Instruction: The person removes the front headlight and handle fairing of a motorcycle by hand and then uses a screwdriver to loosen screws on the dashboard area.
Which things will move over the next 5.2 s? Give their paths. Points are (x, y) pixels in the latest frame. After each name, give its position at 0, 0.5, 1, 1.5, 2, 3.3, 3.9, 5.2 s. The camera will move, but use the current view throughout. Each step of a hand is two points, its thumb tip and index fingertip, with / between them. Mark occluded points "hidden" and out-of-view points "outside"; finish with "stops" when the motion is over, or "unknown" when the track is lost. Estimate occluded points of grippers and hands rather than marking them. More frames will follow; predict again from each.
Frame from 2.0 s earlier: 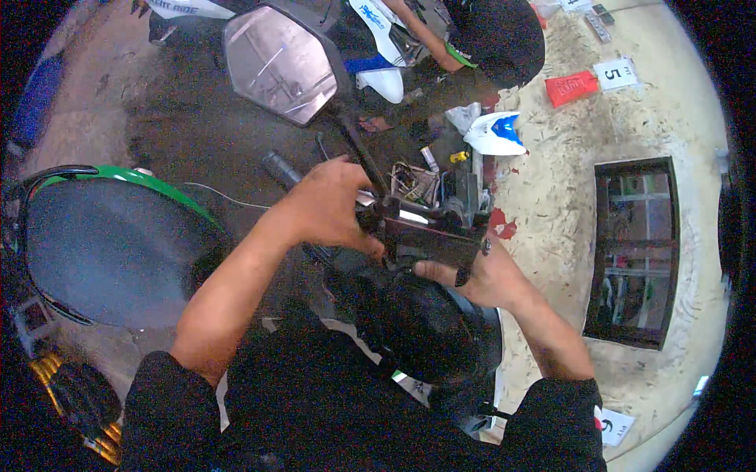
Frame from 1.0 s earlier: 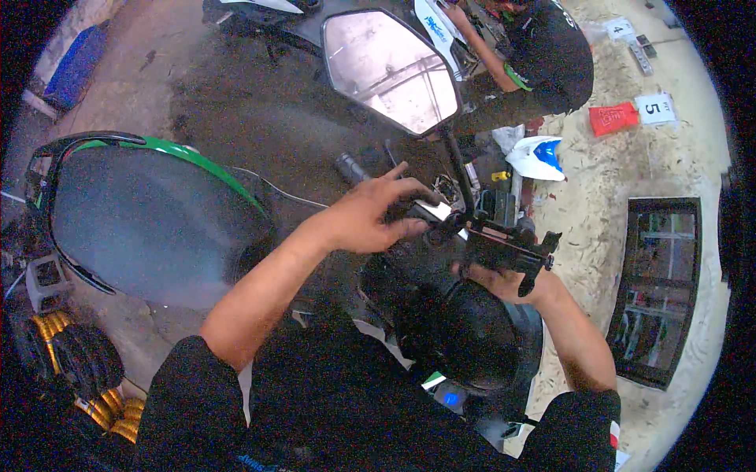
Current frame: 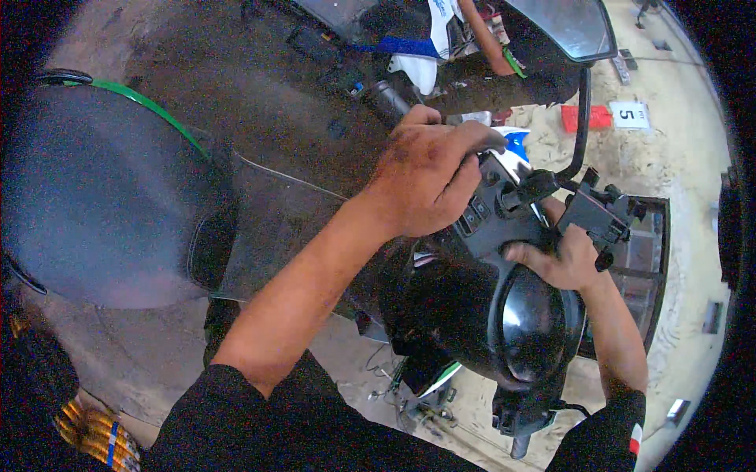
scooter handlebar with dashboard fairing: (520, 321) (529, 321) (532, 317) (531, 323) (525, 326) (499, 316) (462, 281) (490, 305)
left hand: (476, 164)/(494, 145) (484, 178)/(493, 160) (485, 168)/(491, 152) (484, 169)/(496, 159) (361, 176)/(375, 173) (397, 163)/(451, 113) (375, 134)/(418, 102) (388, 179)/(430, 138)
right hand: (517, 245)/(535, 191) (508, 264)/(527, 203) (497, 264)/(525, 209) (500, 264)/(525, 217) (493, 267)/(521, 205) (497, 246)/(533, 202) (359, 356)/(361, 351) (483, 422)/(520, 396)

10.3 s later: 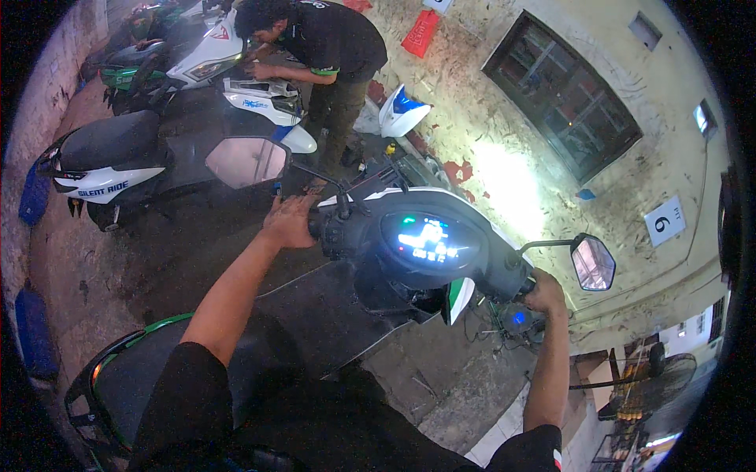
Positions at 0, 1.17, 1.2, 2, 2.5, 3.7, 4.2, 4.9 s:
left hand: (316, 241)/(315, 197) (312, 237)/(312, 194) (311, 237)/(312, 194) (315, 235)/(315, 195) (321, 232)/(321, 188) (292, 324)/(276, 306) (289, 330)/(275, 306) (290, 338)/(270, 312)
right hand: (519, 299)/(527, 274) (519, 298)/(528, 276) (519, 299)/(528, 277) (518, 299)/(527, 273) (529, 299)/(541, 274) (350, 314)/(365, 313) (381, 316)/(394, 321) (376, 317)/(388, 317)

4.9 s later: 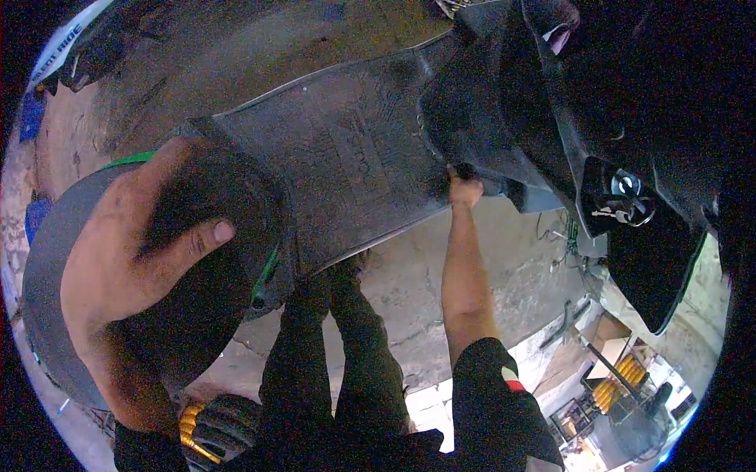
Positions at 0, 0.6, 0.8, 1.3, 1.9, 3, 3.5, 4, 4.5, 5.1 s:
long green-handled screwdriver: hidden hidden hidden hidden hidden hidden hidden hidden (461, 26) (521, 5)
small black part: hidden hidden (444, 161) (408, 291) (556, 377) (658, 195) (605, 175) (610, 104) (605, 55) (594, 52)
left hand: (212, 241)/(178, 154) (224, 253)/(202, 153) (220, 245)/(204, 151) (350, 279)/(309, 234) (563, 383)/(546, 368) (667, 199)/(657, 198) (611, 161)/(606, 169) (599, 64)/(589, 76) (605, 44)/(607, 49) (592, 41)/(593, 49)
right hand: (445, 166)/(461, 170) (446, 150)/(457, 155) (431, 151)/(447, 166) (430, 288)/(440, 274) (561, 386)/(556, 374) (619, 258)/(617, 257) (633, 114)/(630, 115) (553, 52)/(552, 52) (477, 32)/(471, 25) (539, 15)/(535, 9)

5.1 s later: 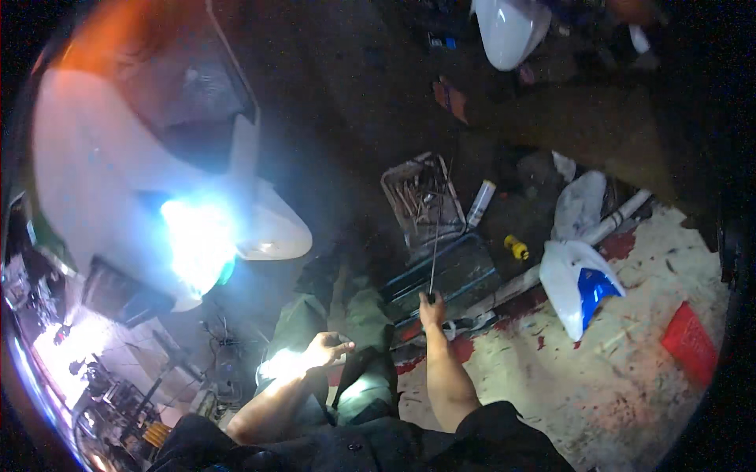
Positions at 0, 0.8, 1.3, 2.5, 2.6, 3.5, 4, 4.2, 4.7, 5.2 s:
long green-handled screwdriver: (433, 269) (200, 360) (105, 346) (36, 161) (37, 150) (31, 129) (28, 127) hidden (30, 130) (32, 147)
small black part: (339, 342) (143, 374) (86, 342) hidden hidden hidden hidden hidden hidden hidden
left hand: (355, 342)/(350, 344) (133, 373)/(143, 356) (79, 334)/(84, 332) unknown
right hand: (421, 291)/(436, 289) (236, 392)/(236, 379) (138, 367)/(142, 352) (48, 207)/(57, 206) (48, 196)/(58, 196) (35, 151)/(40, 149) (31, 140)/(37, 139) (30, 140)/(36, 139) (31, 139)/(37, 137) (36, 151)/(42, 150)

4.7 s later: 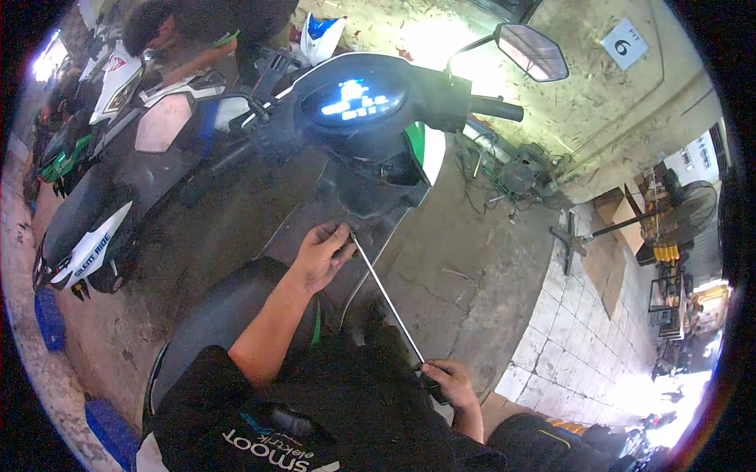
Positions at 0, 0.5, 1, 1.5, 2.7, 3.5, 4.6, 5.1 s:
long green-handled screwdriver: (395, 313) (409, 286) (445, 263) (439, 256) (419, 274) (436, 238) (486, 196) (495, 199)
left hand: (343, 226)/(351, 235) (368, 203)/(373, 217) (407, 180)/(412, 193) (423, 166)/(428, 177) (420, 172)/(428, 179) (449, 142)/(454, 149) (440, 116)/(431, 66) (443, 118)/(437, 70)
right hand: (424, 369)/(420, 370) (432, 346)/(430, 348) (466, 320)/(461, 323) (445, 322)/(444, 322) (416, 343)/(411, 348) (403, 348)/(425, 332) (490, 293)/(510, 278) (527, 300)/(528, 294)

